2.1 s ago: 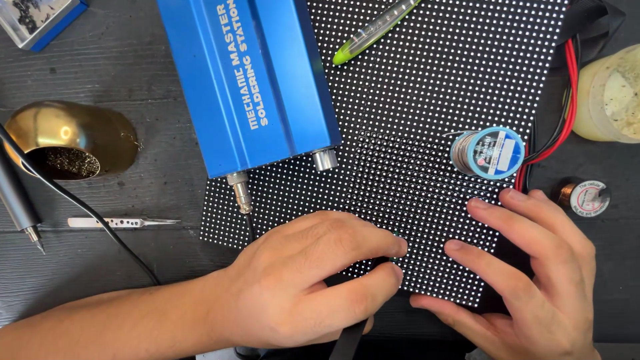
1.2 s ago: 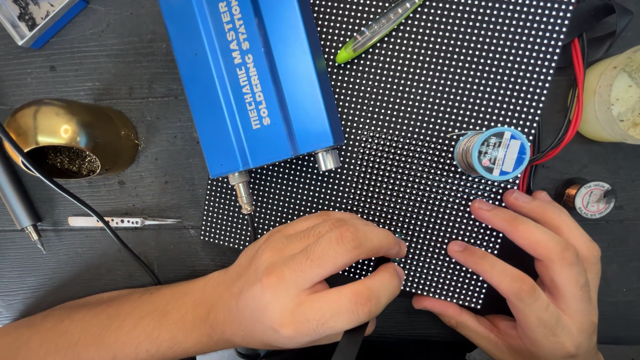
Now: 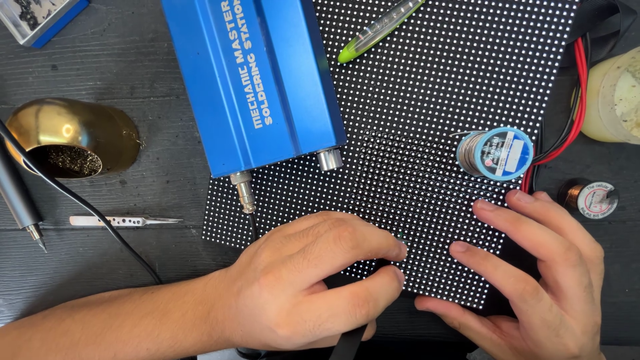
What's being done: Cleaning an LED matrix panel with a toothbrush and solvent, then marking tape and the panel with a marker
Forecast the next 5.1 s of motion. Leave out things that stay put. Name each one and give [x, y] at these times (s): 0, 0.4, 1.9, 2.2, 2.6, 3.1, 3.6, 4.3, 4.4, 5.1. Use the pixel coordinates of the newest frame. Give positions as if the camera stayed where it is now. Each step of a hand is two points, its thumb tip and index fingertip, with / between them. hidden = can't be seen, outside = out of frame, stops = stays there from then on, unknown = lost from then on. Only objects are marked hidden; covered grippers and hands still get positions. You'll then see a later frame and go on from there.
black tweezers: [352, 338] [363, 314] [356, 291] [355, 291] [355, 293] [355, 294] [360, 296] [363, 324] stops
left hand: [392, 295]/[390, 276] [387, 278]/[407, 265] [383, 274]/[399, 264] [383, 273]/[399, 263] [381, 276]/[397, 266] [382, 278]/[397, 265] [381, 281]/[394, 265] [388, 273]/[403, 256] stops

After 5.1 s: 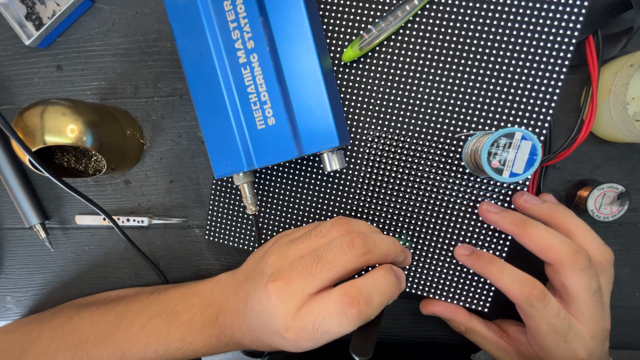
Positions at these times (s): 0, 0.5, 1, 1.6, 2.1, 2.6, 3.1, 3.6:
black tweezers: [367, 332] [360, 327] [366, 332] [356, 344] [359, 319] hidden hidden hidden
left hand: [395, 278]/[406, 261] [385, 282]/[402, 268] [393, 282]/[406, 267] [396, 296]/[400, 274] [423, 319]/[395, 313] [427, 313]/[421, 293] [431, 311]/[429, 296] [432, 312]/[432, 291]
right hand: [426, 303]/[464, 247] [427, 302]/[466, 248] [427, 302]/[465, 248] [430, 305]/[467, 248] [433, 306]/[468, 248] [435, 308]/[469, 251] [441, 308]/[474, 251] [442, 309]/[475, 252]

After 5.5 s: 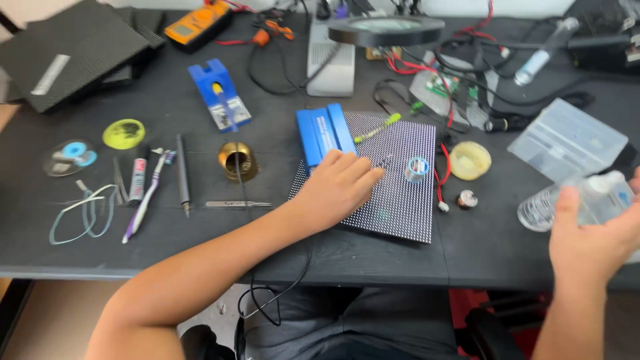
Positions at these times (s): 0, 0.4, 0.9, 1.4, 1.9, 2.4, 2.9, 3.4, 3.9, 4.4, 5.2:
purple and white toothbrush: [147, 197] [147, 197] [147, 197] [147, 197] [152, 193] [335, 199] [338, 212] [331, 207] stops
clear spray bottle: [572, 203] [579, 214] [537, 231] [494, 248] [453, 265] [409, 245] [408, 247] [405, 265] [399, 256] [405, 251] [405, 260]
left hand: [365, 175]/[375, 175] [379, 163]/[384, 167] [311, 164]/[308, 175] [145, 206]/[137, 203] [157, 215]/[149, 213] [309, 222]/[323, 200] [312, 231]/[324, 207] [303, 226]/[318, 204] stops
right hand: [569, 194]/outside [570, 210]/outside unknown

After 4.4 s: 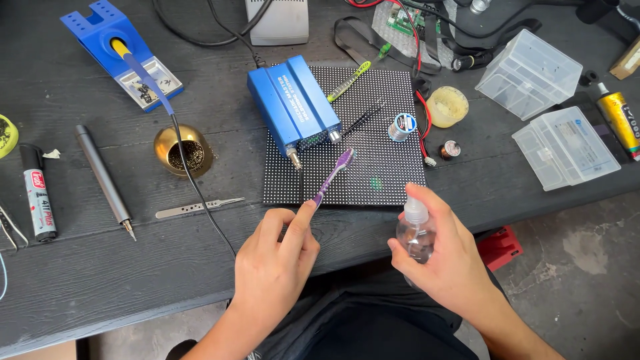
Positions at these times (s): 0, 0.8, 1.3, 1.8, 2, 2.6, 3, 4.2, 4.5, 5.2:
clear spray bottle: [416, 236] [417, 246] [414, 244] [427, 246] [418, 249] [417, 248] [413, 249] [383, 243] [384, 241] [402, 229]
right hand: [393, 249]/[408, 189] [395, 256]/[411, 201] [392, 253]/[406, 201] [402, 253]/[423, 203] [396, 256]/[412, 208] [395, 254]/[413, 206] [391, 256]/[411, 204] [360, 247]/[388, 202] [362, 245]/[391, 199] [389, 225]/[442, 190]

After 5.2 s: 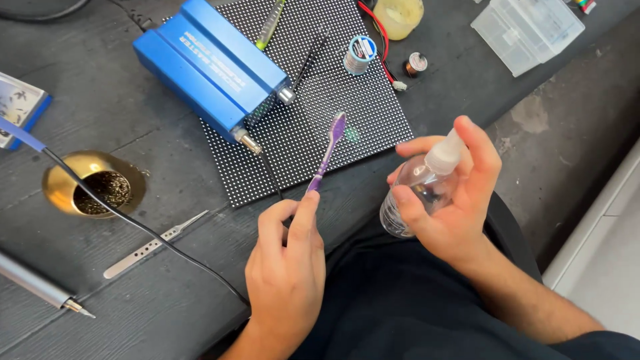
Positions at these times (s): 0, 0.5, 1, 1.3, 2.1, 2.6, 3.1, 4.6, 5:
clear spray bottle: [419, 188] [413, 196] [404, 238] [403, 236] [403, 230] [402, 229] [402, 227] [403, 231] [402, 232]
left hand: [295, 218]/[309, 196] [305, 219]/[308, 193] [307, 223]/[306, 196] [306, 226]/[305, 199] [308, 225]/[307, 199] stops
right hand: [398, 186]/[458, 127] [407, 209]/[481, 142] [380, 254]/[437, 220] [375, 246]/[413, 205] [378, 243]/[410, 193] [377, 241]/[404, 192] [379, 237]/[403, 187] [382, 239]/[412, 194] [378, 240]/[408, 203]

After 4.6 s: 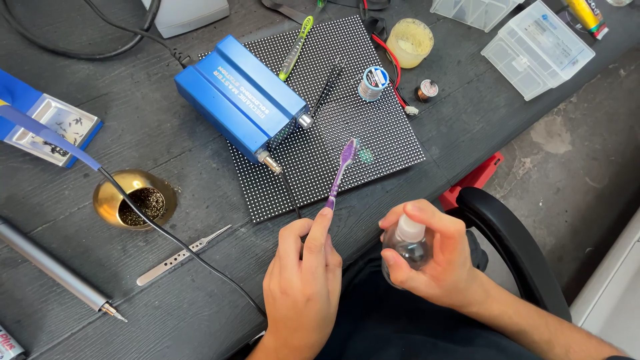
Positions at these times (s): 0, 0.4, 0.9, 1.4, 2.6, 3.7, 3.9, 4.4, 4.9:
purple and white toothbrush: [331, 202] [331, 202] [331, 203] [335, 200] [357, 211] [346, 217] stops
clear spray bottle: [407, 246] [406, 247] [404, 252] [448, 216] [437, 232] [419, 243] [427, 221] [414, 219] [418, 218]
left hand: [317, 233]/[324, 211] [318, 234]/[324, 211] [320, 235]/[325, 212] [322, 231]/[328, 209] [346, 232]/[352, 218] [364, 266]/[347, 243] [341, 234]/[343, 223] stops
right hand: [388, 254]/[415, 211] [384, 255]/[411, 220] [384, 259]/[402, 225] [452, 242]/[494, 151] [422, 256]/[418, 202] [399, 263]/[407, 223] [406, 233]/[414, 182] [395, 227]/[398, 176] [399, 228]/[399, 175]

